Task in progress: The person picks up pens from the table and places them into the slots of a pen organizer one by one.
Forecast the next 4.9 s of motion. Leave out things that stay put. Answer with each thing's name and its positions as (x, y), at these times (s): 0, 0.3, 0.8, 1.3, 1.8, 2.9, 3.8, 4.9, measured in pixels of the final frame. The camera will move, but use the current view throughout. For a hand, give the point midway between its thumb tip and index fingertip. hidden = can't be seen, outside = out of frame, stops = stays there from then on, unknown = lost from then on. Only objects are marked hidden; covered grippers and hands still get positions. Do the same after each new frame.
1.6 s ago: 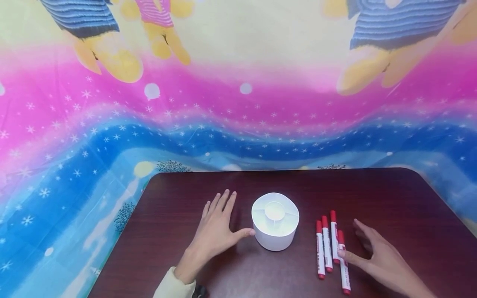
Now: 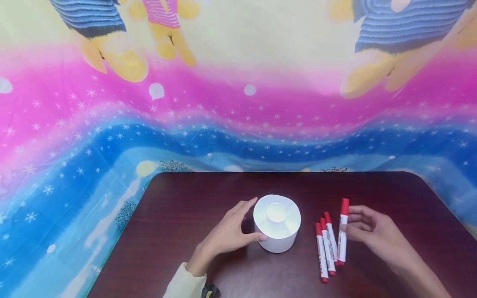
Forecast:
red-capped white marker: (343, 231) (330, 211) (314, 195) (304, 202) (300, 203) (263, 200) stops
right hand: (345, 221) (335, 201) (320, 190) (311, 192) (306, 192) (309, 196) (337, 212) (334, 229)

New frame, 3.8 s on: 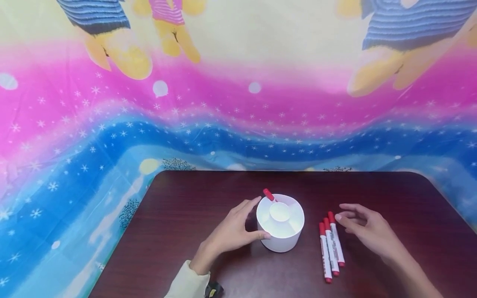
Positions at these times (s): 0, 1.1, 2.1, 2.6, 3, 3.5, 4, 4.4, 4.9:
red-capped white marker: (336, 238) (336, 238) (338, 223) (332, 215) (329, 206) (317, 196) (313, 193) (311, 193) (306, 196)
right hand: (341, 213) (338, 229) (341, 216) (335, 206) (332, 199) (322, 188) (317, 188) (315, 188) (311, 190)

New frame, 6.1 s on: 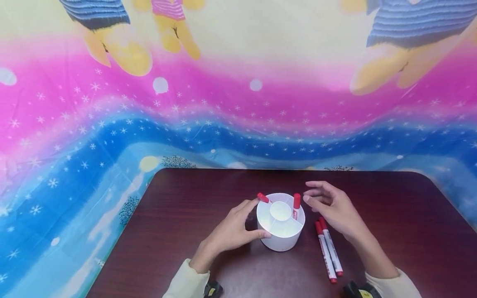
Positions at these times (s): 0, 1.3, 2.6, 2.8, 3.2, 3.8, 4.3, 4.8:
red-capped white marker: (331, 247) (331, 247) (331, 247) (331, 246) (333, 242) (332, 227) (327, 211) (316, 196)
right hand: (308, 192) (328, 195) (330, 236) (330, 237) (333, 232) (334, 218) (330, 202) (320, 188)

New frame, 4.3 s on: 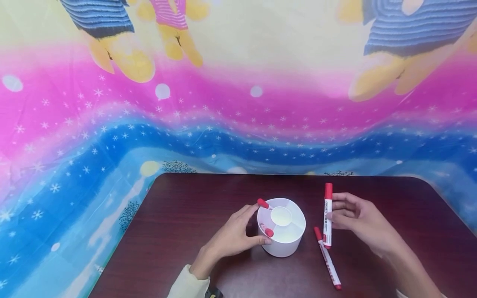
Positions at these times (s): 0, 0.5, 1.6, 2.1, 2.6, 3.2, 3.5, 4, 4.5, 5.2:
red-capped white marker: (328, 216) (316, 200) (309, 199) (304, 200) (302, 202) (274, 200) stops
right hand: (330, 207) (320, 193) (313, 192) (308, 194) (306, 197) (309, 196) (314, 195) (324, 207) (335, 216) (335, 233)

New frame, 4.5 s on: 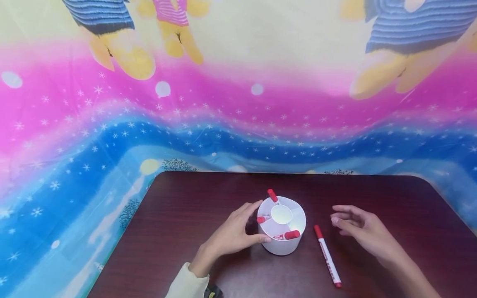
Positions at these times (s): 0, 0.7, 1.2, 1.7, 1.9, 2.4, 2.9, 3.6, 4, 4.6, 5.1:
red-capped white marker: (328, 256) (328, 256) (328, 256) (328, 256) (327, 255) (326, 240) (325, 228) (320, 207) (315, 202) (308, 206) (306, 208)
right hand: (335, 214) (335, 232) (329, 240) (324, 244) (325, 242) (325, 228) (326, 214) (324, 196) (320, 193) (315, 195) (313, 196)

